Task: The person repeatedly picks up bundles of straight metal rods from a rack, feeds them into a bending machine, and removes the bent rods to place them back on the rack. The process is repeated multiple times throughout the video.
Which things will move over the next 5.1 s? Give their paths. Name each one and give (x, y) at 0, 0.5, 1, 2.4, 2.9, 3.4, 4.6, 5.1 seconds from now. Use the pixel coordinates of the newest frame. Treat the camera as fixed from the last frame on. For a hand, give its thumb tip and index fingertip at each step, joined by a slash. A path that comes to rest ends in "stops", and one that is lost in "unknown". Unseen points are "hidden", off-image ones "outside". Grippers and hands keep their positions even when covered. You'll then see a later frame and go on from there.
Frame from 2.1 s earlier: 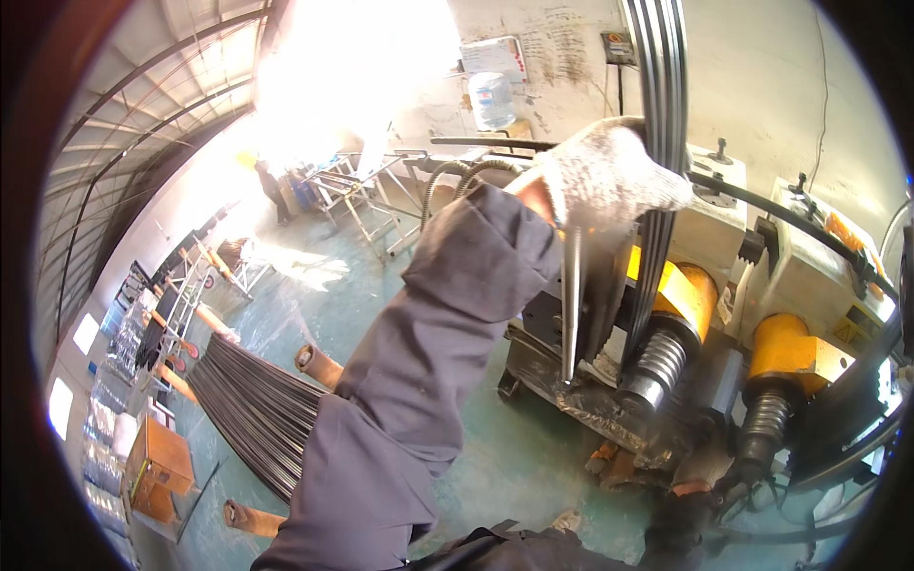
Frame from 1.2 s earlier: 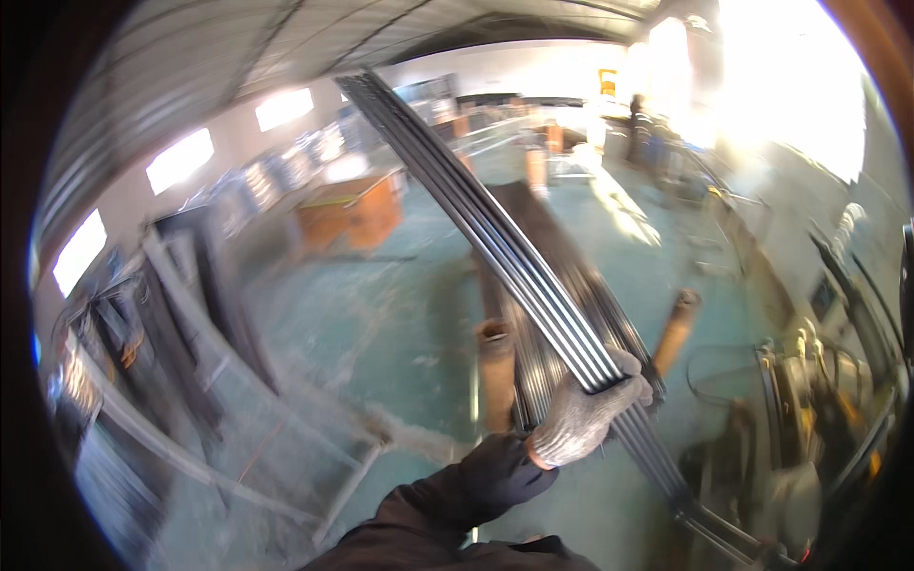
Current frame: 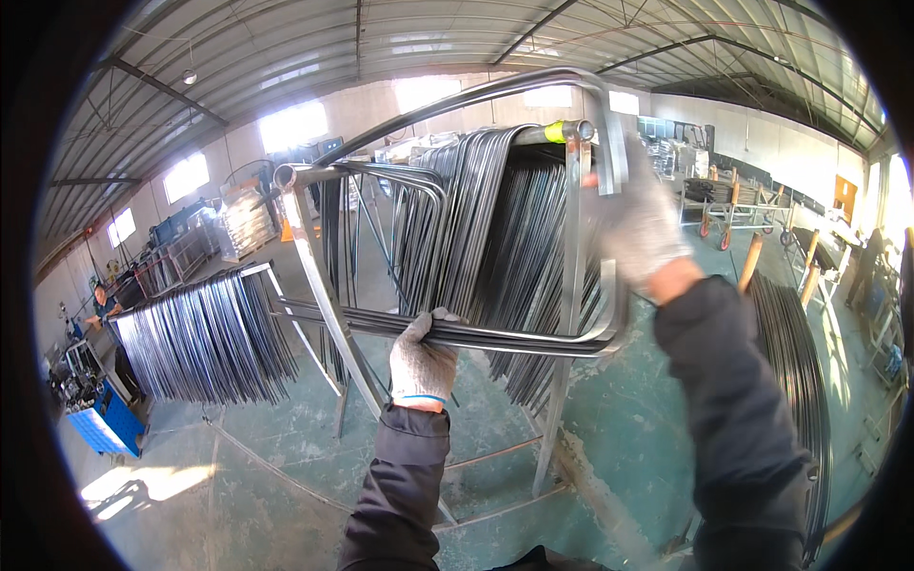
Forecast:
bundle of dark metal rods: (550, 344) (459, 310) (425, 280) (356, 172) (329, 172) (355, 167) hidden hidden
left hand: (420, 317)/(426, 316) (362, 368)/(353, 363) (277, 345)/(267, 336) (324, 203)/(325, 195) (255, 224)/(265, 217) (383, 369)/(366, 348) (366, 361)/(362, 354) (499, 511)/(499, 506)
right hand: (592, 187)/(607, 145) (490, 206)/(485, 166) (428, 155)/(405, 124) (424, 174)/(422, 152) (397, 173)/(396, 155) (366, 188)/(352, 163) (561, 558)/(570, 555) outside

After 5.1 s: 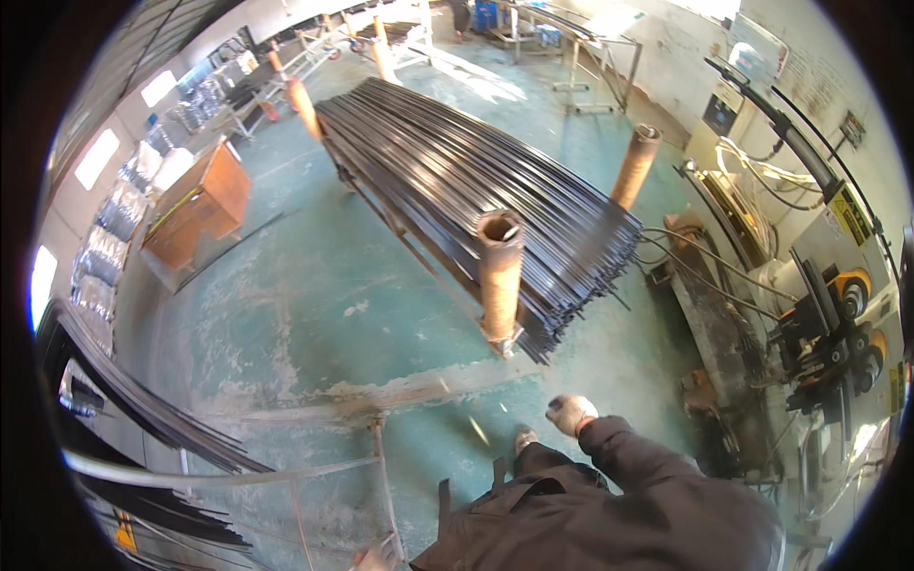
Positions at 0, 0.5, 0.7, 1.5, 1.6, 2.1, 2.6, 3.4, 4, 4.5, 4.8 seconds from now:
bundle of dark metal rods: hidden hidden hidden hidden (498, 184) (516, 175) (579, 257) (780, 315) (824, 315) (830, 342) (830, 351)
left hand: (365, 546)/(362, 540) (465, 234)/(467, 222) (507, 211)/(503, 204) (487, 221)/(485, 217) (486, 219)/(484, 217) (566, 234)/(565, 227) (575, 237)/(582, 243) (781, 215)/(779, 219) (765, 167)/(765, 175) (776, 209)/(779, 219) (787, 212)/(788, 225)
right hand: (549, 413)/(552, 407) (611, 306)/(626, 304) (602, 284)/(620, 269) (574, 259)/(583, 253) (575, 259)/(582, 255) (586, 236)/(595, 247) (712, 420)/(723, 425) (787, 440)/(791, 430) (842, 402)/(837, 396) (842, 376)/(838, 370) (837, 371)/(832, 364)

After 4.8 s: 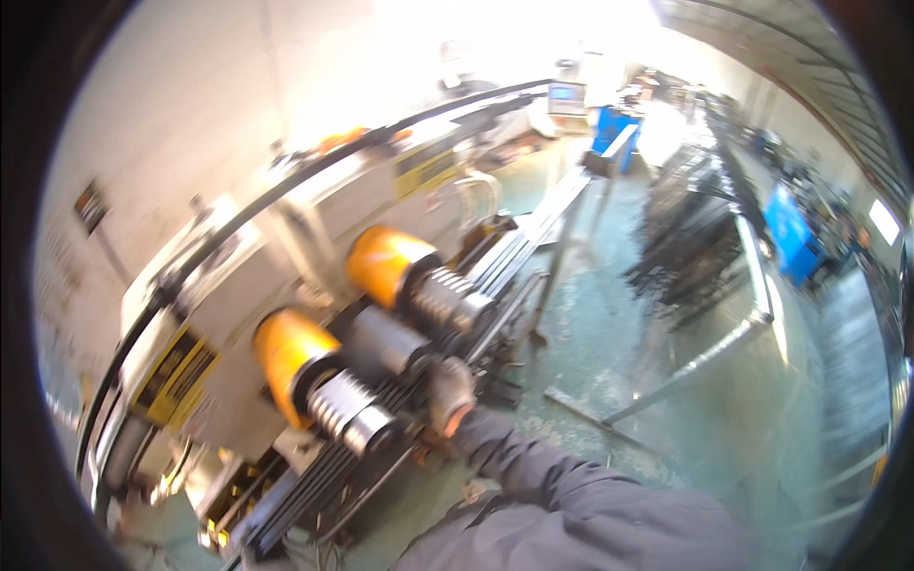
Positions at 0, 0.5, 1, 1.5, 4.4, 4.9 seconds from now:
bundle of dark metal rods: (407, 385) (402, 392) (402, 393) (347, 441) (398, 378) (384, 382)
left hand: (244, 527)/(256, 512) (246, 525)/(256, 511) (256, 530)/(263, 516) (247, 553)/(248, 535) (282, 566)/(290, 559) (223, 552)/(229, 531)
right hand: (427, 354)/(418, 366) (429, 355)/(425, 374) (450, 382)/(446, 385) (493, 386)/(490, 385) (475, 392)/(472, 381) (439, 341)/(421, 346)

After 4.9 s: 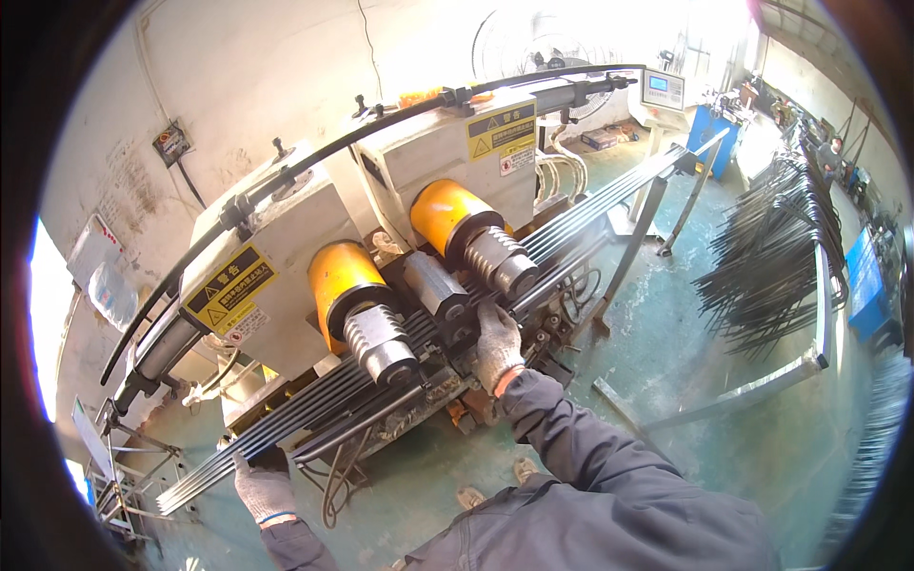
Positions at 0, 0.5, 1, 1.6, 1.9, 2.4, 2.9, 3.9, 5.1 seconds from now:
bundle of dark metal rods: (426, 328) (420, 332) (421, 333) (420, 335) (421, 333) (420, 335) (418, 332) (422, 344) outside
left hand: (229, 451)/(242, 435) (132, 383)/(141, 370) (203, 248)/(212, 244) (251, 199)/(246, 182) (250, 200)/(246, 183) (250, 198)/(243, 186) (221, 189)/(218, 176) (221, 236)/(216, 209) unknown
right hand: (485, 299)/(469, 301) (472, 283)/(466, 282) (461, 290)/(460, 279) (459, 293)/(459, 281) (459, 293)/(458, 283) (463, 299)/(454, 285) (461, 300)/(454, 287) (456, 302)/(458, 296) (531, 374)/(523, 385)

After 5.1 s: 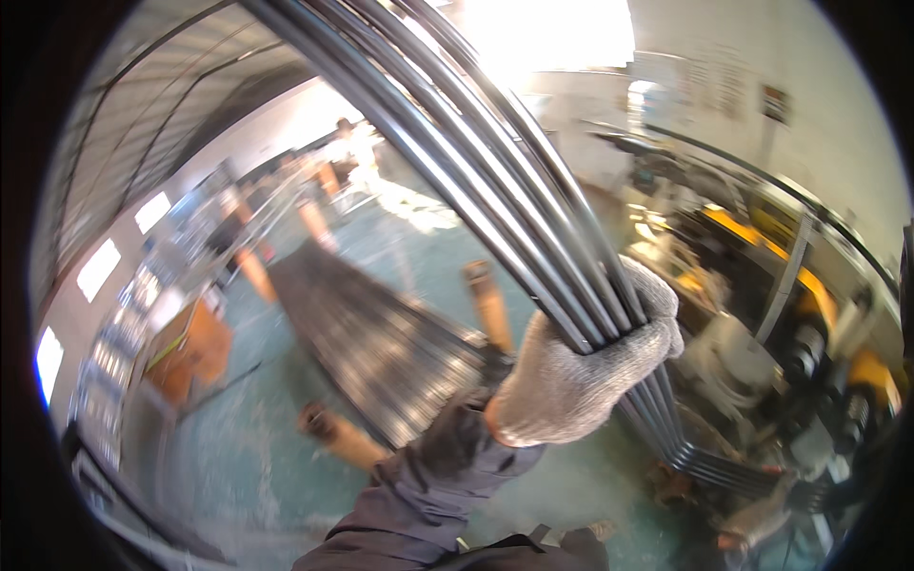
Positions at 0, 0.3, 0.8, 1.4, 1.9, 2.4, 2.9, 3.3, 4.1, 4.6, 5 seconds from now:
bundle of dark metal rods: (628, 364) (378, 417) outside hidden hidden hidden hidden hidden hidden hidden hidden
bundle of dark metal rods: hidden hidden hidden hidden hidden hidden hidden hidden (374, 360) (374, 362) (367, 384)
left hand: (664, 335)/(665, 301) (359, 437)/(341, 418) (205, 562)/(199, 556) unknown
right hand: (792, 470)/(781, 470) (703, 433)/(707, 427) (383, 451)/(392, 453) unknown

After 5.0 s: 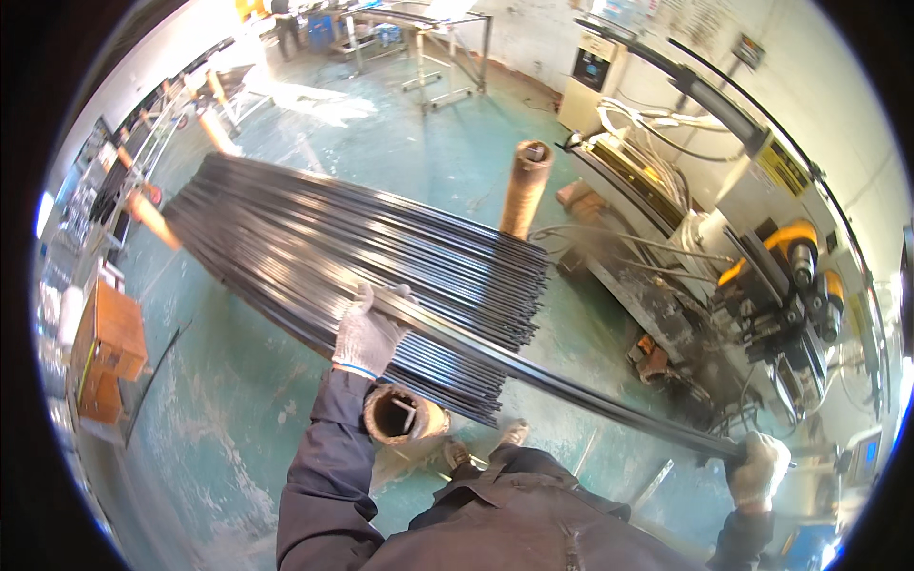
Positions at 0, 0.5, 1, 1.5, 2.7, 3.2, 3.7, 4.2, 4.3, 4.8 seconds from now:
bundle of dark metal rods: (450, 337) (634, 387) (743, 297) (753, 276) (773, 314) (774, 311) (774, 308) (753, 289) (750, 289) (728, 256)
left hand: (361, 285)/(397, 294) (349, 218)/(358, 215) (706, 213)/(699, 209) (616, 112)/(621, 118) (664, 152)/(669, 158) (682, 172)/(686, 181) (701, 187)/(700, 195) (694, 180)/(703, 189) (681, 171)/(688, 177) (575, 93)/(584, 99)
right hand: (726, 441)/(740, 449) (737, 423)/(741, 428) (774, 349)/(772, 342) (807, 369)/(801, 366) (770, 332)/(769, 335) (784, 330)/(780, 328) (788, 328)/(780, 325) (759, 371)/(762, 371) (752, 387)/(745, 387) (673, 403)/(663, 410)

